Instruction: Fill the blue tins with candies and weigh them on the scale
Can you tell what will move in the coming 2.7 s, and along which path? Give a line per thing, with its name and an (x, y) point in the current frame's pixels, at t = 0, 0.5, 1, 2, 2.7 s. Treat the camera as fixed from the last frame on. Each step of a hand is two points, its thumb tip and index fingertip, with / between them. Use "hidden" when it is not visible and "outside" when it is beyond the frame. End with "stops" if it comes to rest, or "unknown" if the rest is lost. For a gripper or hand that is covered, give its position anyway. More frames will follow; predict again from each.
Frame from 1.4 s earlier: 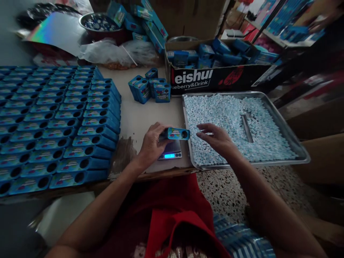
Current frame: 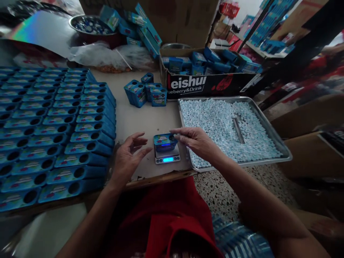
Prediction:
blue candy tin: (165, 143) (165, 143) (165, 143) (105, 77) (93, 81)
blue candy tin: (138, 95) (138, 95) (138, 95) (137, 94) (163, 140)
left hand: (152, 148)/(145, 134) (147, 144)/(143, 134) (163, 145)/(158, 126) (105, 77)/(107, 70) (96, 105)/(98, 97)
right hand: (176, 136)/(169, 133) (206, 135)/(203, 130) (199, 133)/(201, 136) (140, 89)/(143, 93) (176, 141)/(177, 138)

